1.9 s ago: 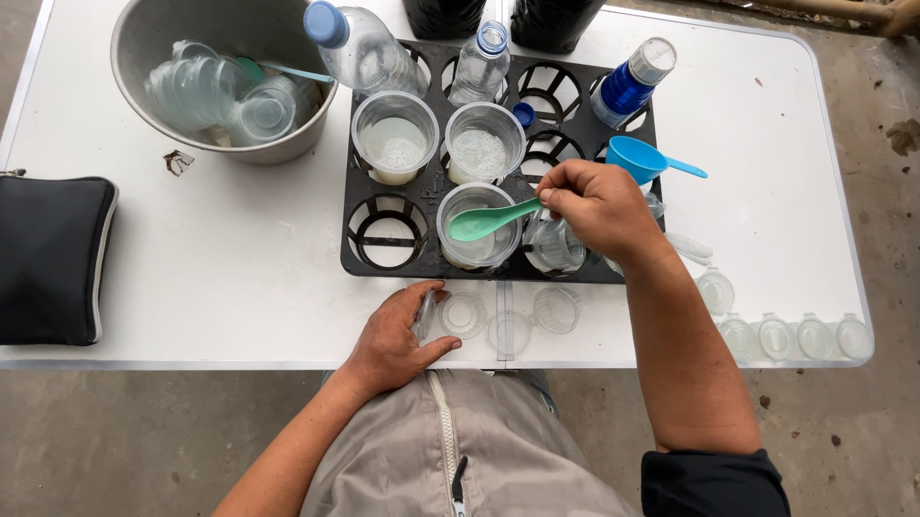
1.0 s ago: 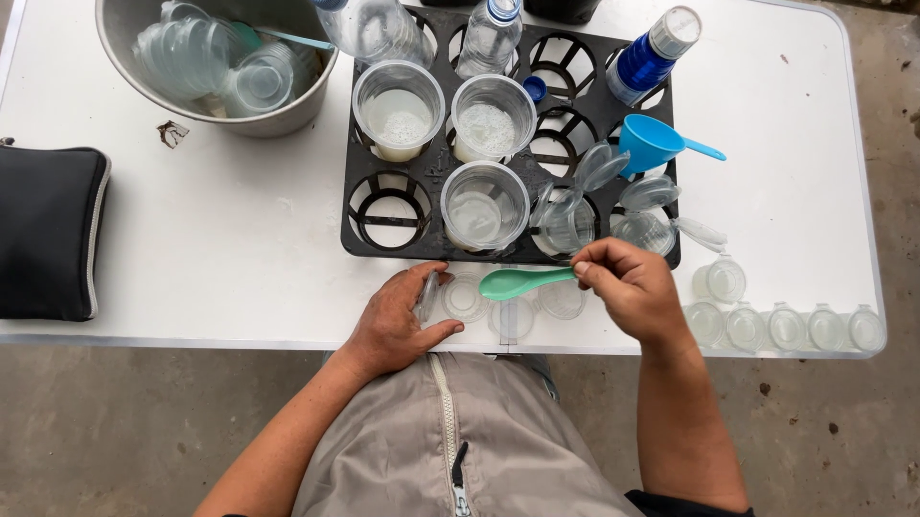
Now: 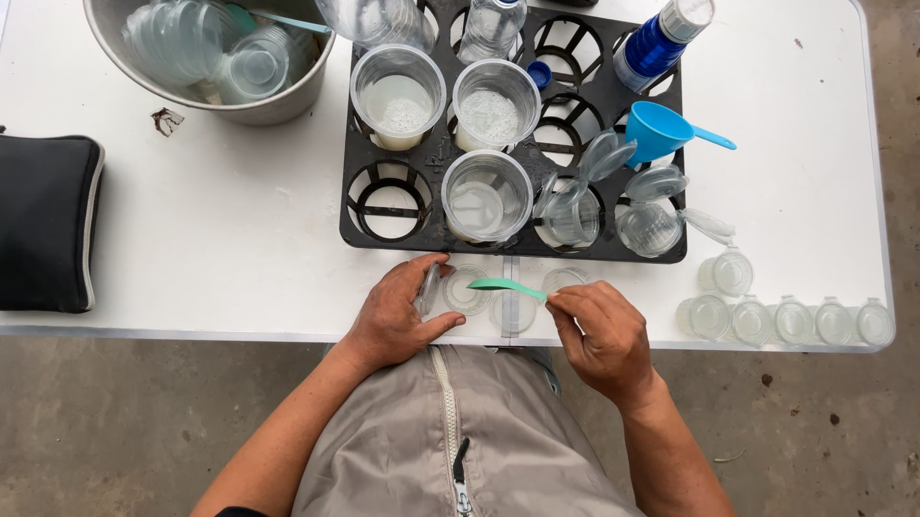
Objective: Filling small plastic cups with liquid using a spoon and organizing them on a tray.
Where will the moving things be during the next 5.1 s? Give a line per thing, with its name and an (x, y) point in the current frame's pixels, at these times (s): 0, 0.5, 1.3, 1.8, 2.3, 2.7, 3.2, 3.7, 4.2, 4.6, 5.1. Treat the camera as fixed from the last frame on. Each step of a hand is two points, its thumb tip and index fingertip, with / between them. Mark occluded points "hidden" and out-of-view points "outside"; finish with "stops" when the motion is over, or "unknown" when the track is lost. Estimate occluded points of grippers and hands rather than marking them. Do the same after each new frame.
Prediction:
green plastic spoon: (505, 286) (507, 290) (504, 289) (501, 292) (537, 207) (496, 197) (486, 202) (492, 201) (524, 203) (540, 259) (512, 284)
right hand: (552, 301)/(547, 302) (559, 312)/(556, 313) (551, 314)/(553, 315) (549, 316)/(549, 316) (610, 219)/(606, 216) (551, 177)/(539, 181) (525, 177)/(516, 185) (551, 172)/(541, 176) (591, 185)/(583, 186) (606, 245)/(599, 244) (570, 277)/(562, 277)

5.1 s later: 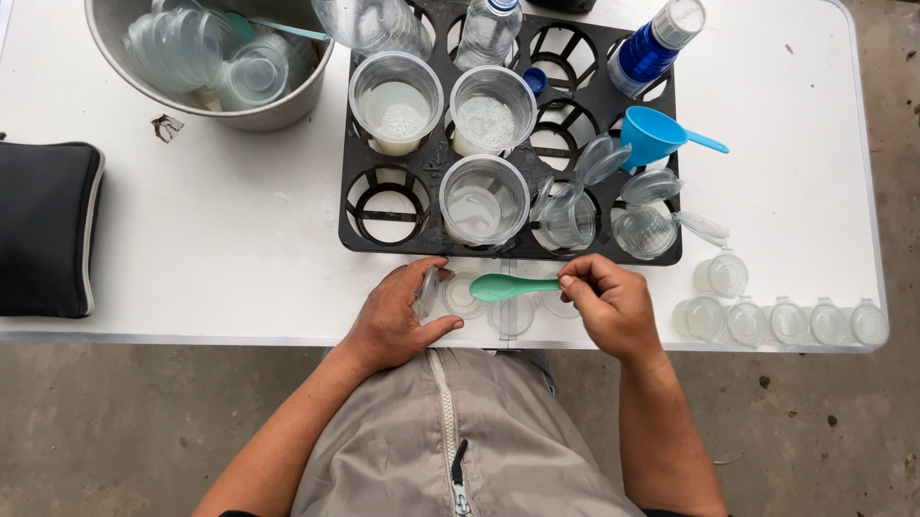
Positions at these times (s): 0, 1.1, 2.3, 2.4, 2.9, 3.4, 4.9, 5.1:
green plastic spoon: (510, 286) (512, 289) (507, 194) (496, 198) (482, 208) (491, 201) (505, 287) (503, 291)
right hand: (567, 279)/(560, 279) (562, 314)/(560, 316) (567, 190)/(560, 191) (549, 186)/(541, 188) (524, 180)/(516, 185) (552, 173)/(539, 177) (556, 292)/(552, 291) (552, 303)/(548, 302)

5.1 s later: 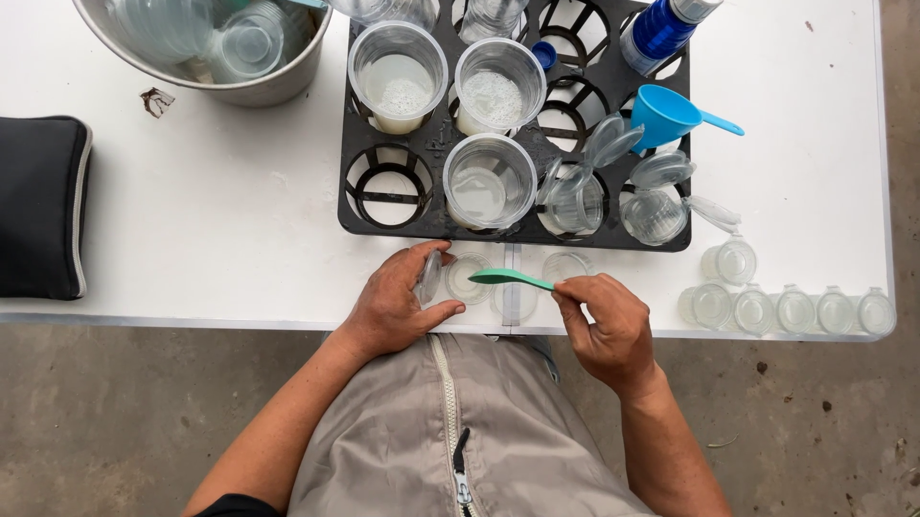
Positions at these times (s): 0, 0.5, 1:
right hand: (557, 290)/(554, 289) (563, 307)/(563, 306) (564, 307)/(564, 306)

